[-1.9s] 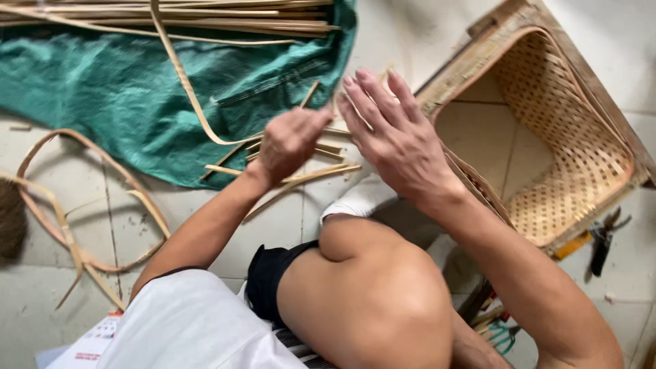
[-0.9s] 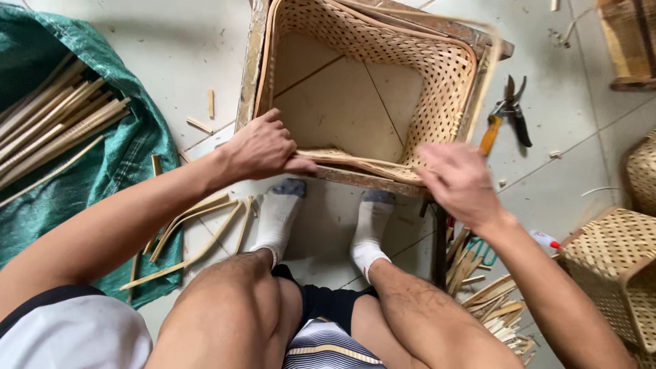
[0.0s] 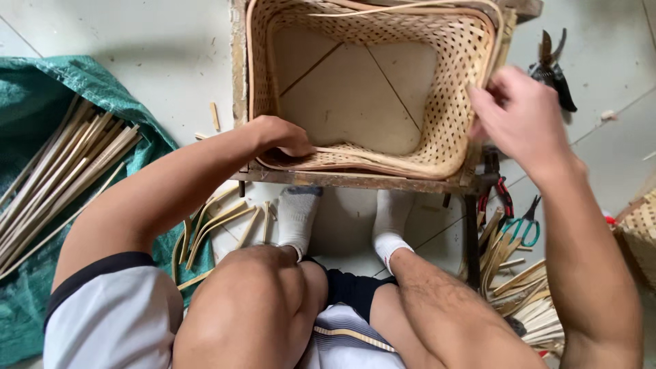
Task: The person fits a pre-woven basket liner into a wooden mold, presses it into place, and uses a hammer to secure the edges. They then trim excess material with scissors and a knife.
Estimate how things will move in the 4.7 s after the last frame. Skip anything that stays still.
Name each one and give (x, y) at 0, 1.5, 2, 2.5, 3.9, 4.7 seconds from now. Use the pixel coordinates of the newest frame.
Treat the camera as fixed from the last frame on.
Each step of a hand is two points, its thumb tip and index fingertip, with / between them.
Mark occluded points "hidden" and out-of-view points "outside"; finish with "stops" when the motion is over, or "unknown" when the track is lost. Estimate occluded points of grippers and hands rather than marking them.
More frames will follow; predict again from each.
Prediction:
long thin bamboo strip: (494, 56) (474, 115) (475, 109) (451, 104) (474, 74) (466, 79)
left hand: (316, 150)/(295, 154) (382, 63)/(377, 57) (376, 43)/(377, 38) (311, 115)/(300, 113) (295, 155)/(273, 155) (266, 117)/(288, 104)
right hand: (473, 93)/(482, 101) (466, 58)/(485, 47) (483, 65)/(509, 48) (357, 141)/(365, 140) (337, 89)/(339, 84) (364, 34)/(362, 42)

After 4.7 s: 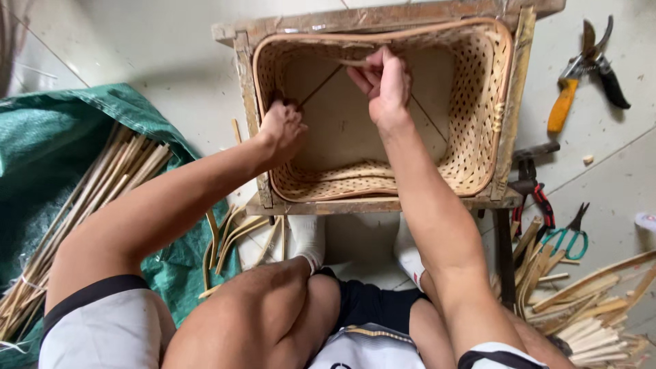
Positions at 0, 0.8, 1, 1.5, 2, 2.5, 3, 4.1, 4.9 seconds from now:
long thin bamboo strip: (496, 97) (485, 86) (493, 86) hidden hidden hidden hidden hidden hidden
woven bamboo basket liner: (377, 111) (377, 111) (377, 111) (358, 115) (368, 118) (364, 127) (350, 115) stops
left hand: (286, 139)/(307, 125) (347, 72)/(346, 80) (351, 39)/(360, 38) (333, 236)/(348, 197) (354, 213)/(353, 199) (352, 217)/(352, 195) (352, 219)/(368, 185) (284, 218)/(285, 206) (322, 210)/(325, 180)
right hand: (380, 55)/(378, 64) (378, 50)/(370, 49) (379, 59)/(375, 67) (353, 232)/(353, 190) (400, 212)/(393, 189) (466, 132)/(514, 105) (481, 151)/(537, 123) (604, 267)/(602, 263) (515, 258)/(516, 255)

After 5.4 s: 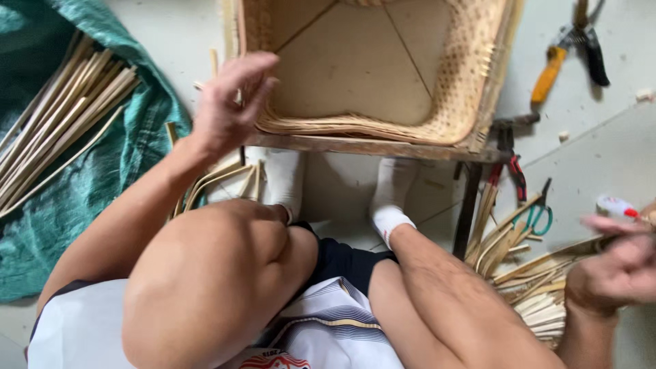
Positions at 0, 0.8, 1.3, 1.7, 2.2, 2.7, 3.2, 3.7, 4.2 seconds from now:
wooden-handled knife: (630, 234) (446, 167) (417, 168) (394, 175) (387, 161) (386, 157) (376, 175) (612, 172) (586, 201)
left hand: (275, 90)/(277, 66) (299, 134)/(307, 105) (298, 135)/(305, 105) (282, 133)/(298, 82) (294, 140)/(309, 103) (305, 134)/(309, 105) (300, 135)/(302, 107) (382, 160)/(403, 111) (385, 151)/(398, 127)
right hand: (604, 232)/(605, 219) (381, 146)/(373, 123) (373, 154)/(362, 127) (351, 161)/(333, 123) (348, 150)/(334, 118) (348, 141)/(338, 118) (339, 155)/(323, 125) (555, 156)/(558, 115) (551, 180)/(556, 142)

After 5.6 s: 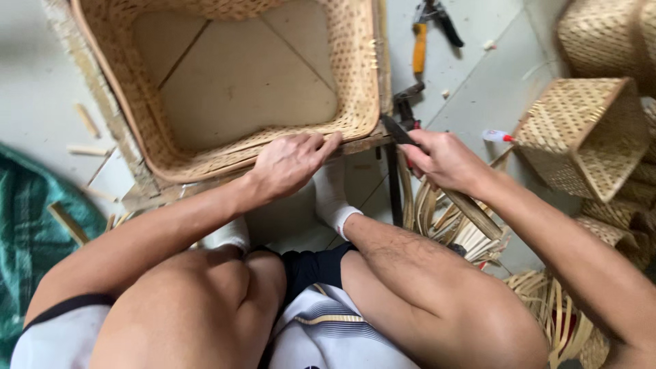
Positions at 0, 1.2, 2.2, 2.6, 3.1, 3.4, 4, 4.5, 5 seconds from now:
wooden-handled knife: (443, 176) outside hidden hidden outside outside (455, 173) (442, 189) (446, 191)
right hand: (402, 146)/(410, 157) outside unknown

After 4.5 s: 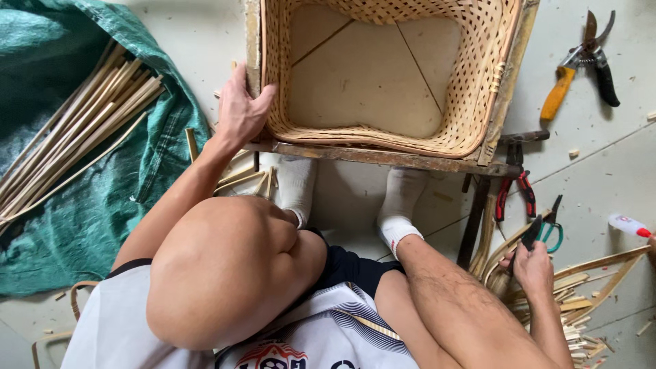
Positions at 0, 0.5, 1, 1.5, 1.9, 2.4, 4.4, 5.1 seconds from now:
woven bamboo basket liner: (381, 64) (381, 64) (381, 64) (381, 64) (381, 64) (381, 64) (364, 21) (391, 22)
rectangular wooden mold frame: (381, 67) (381, 67) (381, 67) (381, 67) (381, 67) (381, 67) (362, 27) (390, 26)
wooden-handled knife: (519, 258) (524, 263) (464, 36) outside outside (215, 7) (495, 266) (488, 248)
left hand: (269, 85)/(261, 72) (270, 80)/(255, 72) (269, 90)/(256, 50) (274, 92)/(263, 53) (277, 92)/(266, 52) (279, 84)/(241, 47) outside outside
right hand: (520, 241)/(521, 245) (526, 253)/(528, 255) (438, 61)/(395, 41) outside (253, 0)/outside outside (485, 254)/(516, 243) (434, 103)/(479, 70)

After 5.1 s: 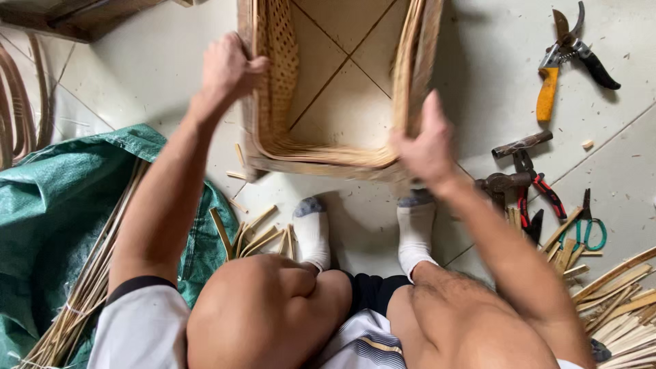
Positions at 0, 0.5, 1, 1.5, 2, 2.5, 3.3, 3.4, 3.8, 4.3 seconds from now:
woven bamboo basket liner: (338, 67) (412, 43) (367, 78) (345, 103) stops
rectangular wooden mold frame: (338, 70) (412, 46) (366, 80) (345, 105) stops
teal-handled scissors: (585, 225) (585, 225) (585, 225) (585, 225) (550, 201) (625, 208) (425, 190) stops
left hand: (267, 55)/(246, 57) (315, 78)/(327, 21) (335, 177)/(342, 141) (336, 193)/(353, 151) (334, 190)/(349, 153) (334, 168)/(339, 165) (330, 163)/(331, 159) stops
right hand: (394, 126)/(427, 85) (362, 173)/(390, 111) (445, 183)/(444, 154) (588, 186)/(606, 168) (540, 214)/(556, 205) (621, 207)/(643, 203) (412, 202)/(439, 184) (413, 200)/(438, 182) stops

